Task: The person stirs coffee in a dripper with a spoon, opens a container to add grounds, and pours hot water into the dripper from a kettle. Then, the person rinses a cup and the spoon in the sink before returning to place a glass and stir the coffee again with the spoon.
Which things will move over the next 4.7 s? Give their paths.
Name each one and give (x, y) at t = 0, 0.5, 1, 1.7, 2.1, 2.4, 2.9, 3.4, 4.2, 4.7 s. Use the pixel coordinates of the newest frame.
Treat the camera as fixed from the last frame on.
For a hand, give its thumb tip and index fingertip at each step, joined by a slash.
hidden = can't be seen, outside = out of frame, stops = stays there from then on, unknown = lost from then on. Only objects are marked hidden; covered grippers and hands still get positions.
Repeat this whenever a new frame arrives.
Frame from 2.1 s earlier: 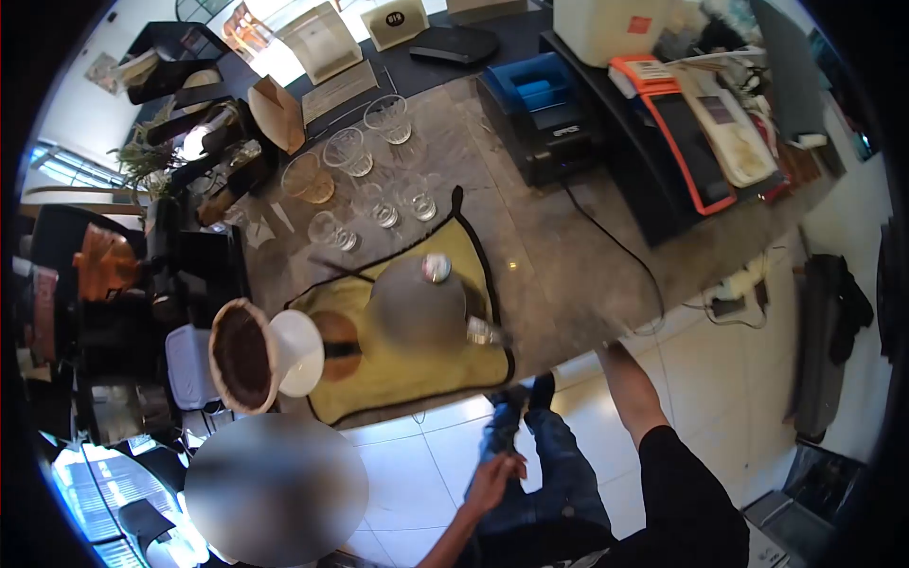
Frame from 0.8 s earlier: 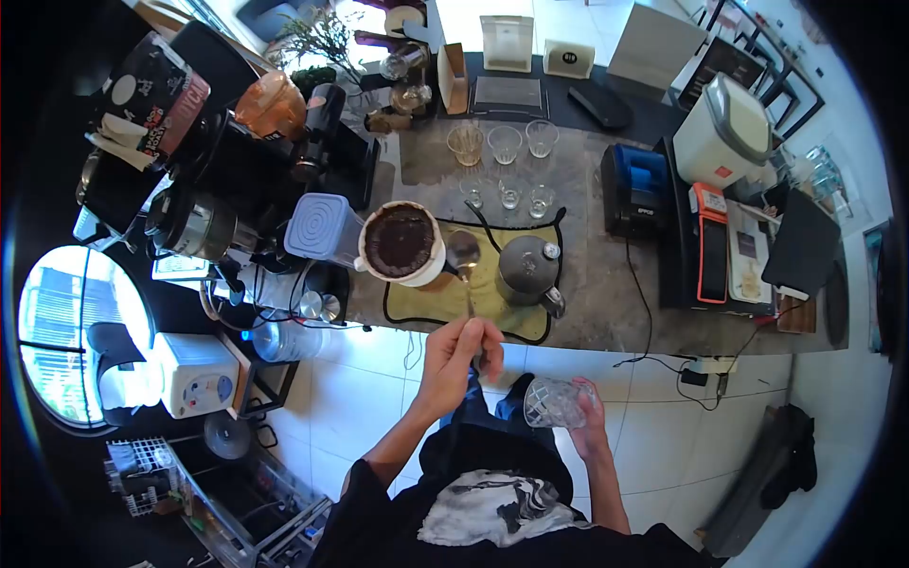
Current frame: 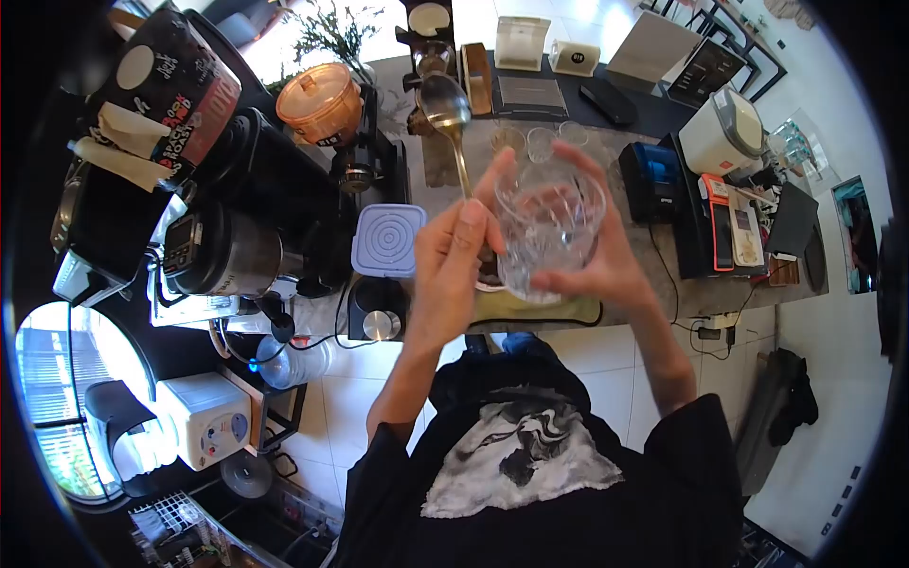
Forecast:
metal spoon: (459, 156) (359, 180) (373, 179) (417, 155) (440, 135) (420, 133) (544, 186) (543, 225) (549, 235) (555, 235)
patterned clear glass tumbler: (547, 224) (466, 156) (441, 171) stops
left hand: (464, 202)/(482, 252) (376, 206)/(409, 239) (394, 199)/(424, 228) (430, 167)/(463, 180) (447, 150)/(478, 143) (449, 155)/(465, 143) (435, 298)/(436, 285) (455, 281)/(445, 264) (446, 263)/(457, 269) (453, 264)/(464, 280)
right hand: (535, 281)/(552, 155) (472, 178)/(487, 142) (455, 193)/(462, 176) (474, 161)/(476, 151) (476, 179)/(477, 187) (471, 154)/(466, 160) (597, 161)/(584, 161) (582, 210)/(569, 207) (578, 217)/(565, 212) (589, 219)/(574, 214)

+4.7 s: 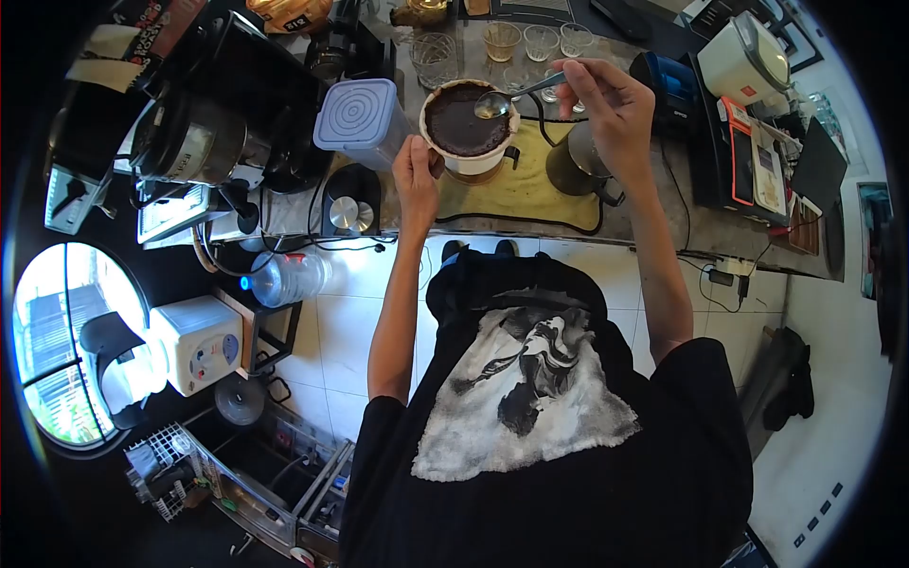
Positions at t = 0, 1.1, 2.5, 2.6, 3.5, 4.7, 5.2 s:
metal spoon: (527, 89) (528, 33) (504, 89) (505, 95) (502, 69) (525, 86) (521, 68)
white coffee dripper with filter: (469, 125) (470, 105) (464, 117) (464, 117) (470, 115) (486, 111) (484, 112)
left hand: (415, 137)/(430, 157) (407, 111)/(427, 132) (416, 131)/(431, 151) (416, 132)/(429, 151) (424, 131)/(438, 149) (440, 124)/(454, 138) (429, 123)/(441, 147)
right hand: (569, 69)/(552, 67) (591, 3)/(571, 12) (512, 77)/(507, 80) (515, 78)/(509, 85) (538, 49)/(526, 51) (571, 60)/(556, 67) (543, 57)/(539, 54)

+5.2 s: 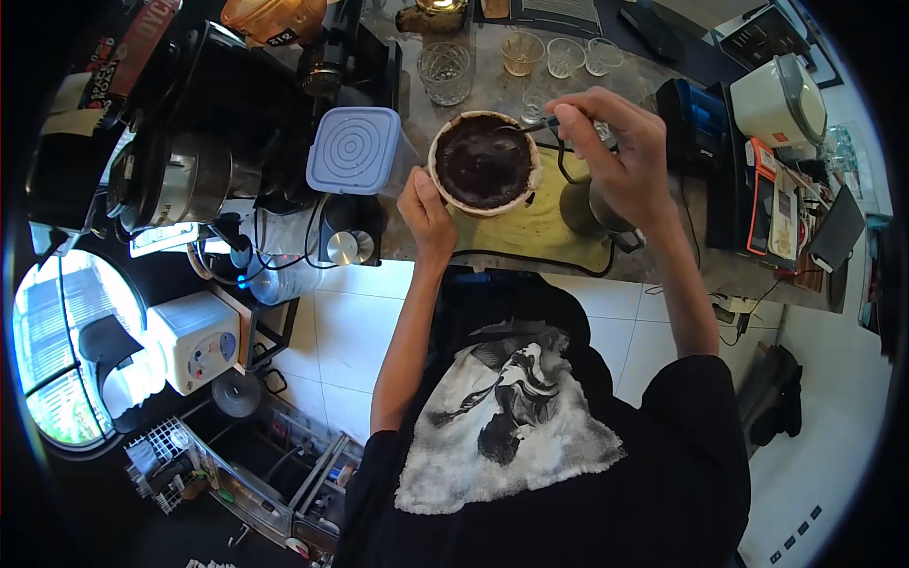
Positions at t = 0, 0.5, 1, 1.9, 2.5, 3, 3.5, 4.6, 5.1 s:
metal spoon: (533, 126) (500, 113) (512, 125) (531, 145) (513, 146) (519, 134) (531, 128) (518, 129) (517, 136)
right hand: (562, 116)/(557, 108) (509, 110)/(510, 100) (469, 153)/(466, 141) (558, 130)/(558, 121) (562, 113)/(547, 121) (556, 111)/(546, 111) (544, 113)/(562, 132) (551, 111)/(556, 117) (549, 109)/(547, 133)

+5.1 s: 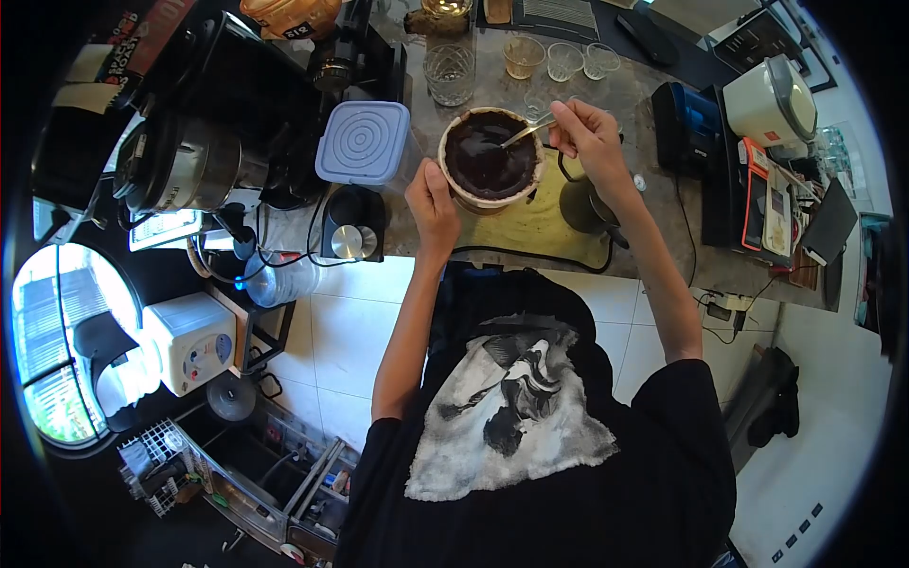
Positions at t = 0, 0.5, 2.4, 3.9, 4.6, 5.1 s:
metal spoon: (525, 132) (528, 120) (536, 98) (540, 100) (533, 121) (523, 123)
right hand: (556, 106)/(554, 130) (574, 86)/(568, 110) (585, 58)/(589, 90) (591, 59)/(595, 91) (550, 101)/(555, 116) (572, 85)/(570, 113)

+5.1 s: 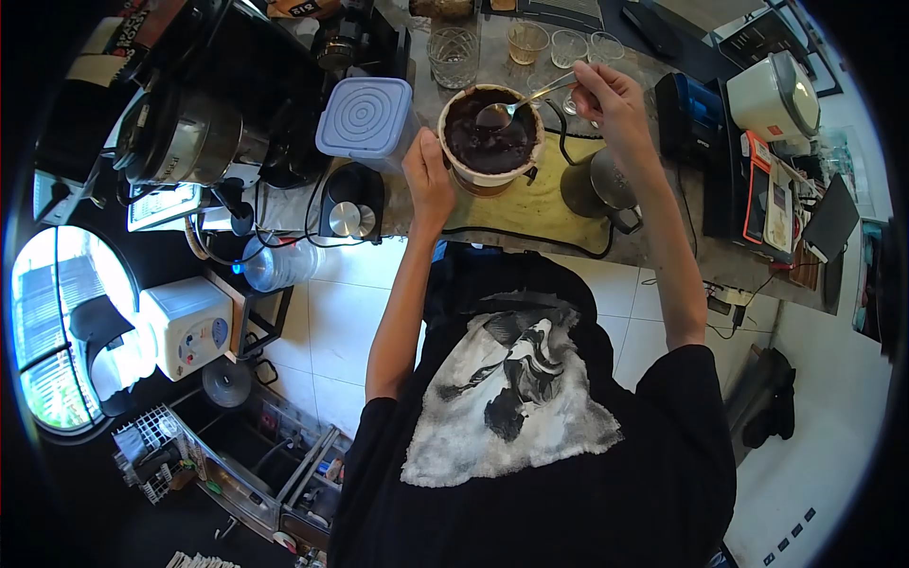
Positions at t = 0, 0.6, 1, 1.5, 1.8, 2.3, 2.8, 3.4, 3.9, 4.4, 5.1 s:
metal spoon: (528, 99) (540, 102) (531, 114) (545, 89) (542, 101) (530, 114) (542, 96) (534, 111) (542, 92) (536, 103) (536, 95)
right hand: (578, 65)/(575, 91) (562, 86)/(564, 100) (562, 89)/(560, 112) (590, 64)/(582, 84) (571, 83)/(573, 98) (571, 90)/(567, 114) (585, 75)/(579, 96) (565, 89)/(561, 113) (591, 69)/(584, 94) (562, 84)/(562, 104) (582, 70)/(577, 95)

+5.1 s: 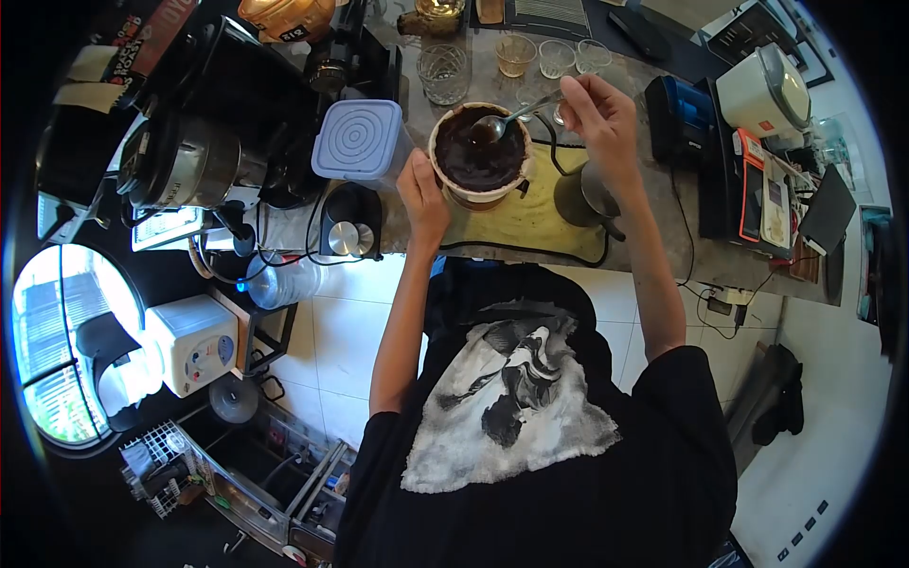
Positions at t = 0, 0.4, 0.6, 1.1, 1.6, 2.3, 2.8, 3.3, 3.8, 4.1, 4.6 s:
metal spoon: (523, 111) (522, 123) (515, 129) (524, 117) (528, 121) (520, 114) (522, 116) (515, 128) (512, 115) (517, 117) (510, 125)
right hand: (566, 82)/(562, 108) (539, 107)/(543, 125) (539, 106)/(538, 126) (573, 87)/(565, 112) (548, 106)/(552, 123) (569, 86)/(562, 112) (536, 103)/(548, 110) (538, 102)/(542, 128) (553, 81)/(552, 108) (541, 95)/(552, 111) (551, 92)/(551, 116)

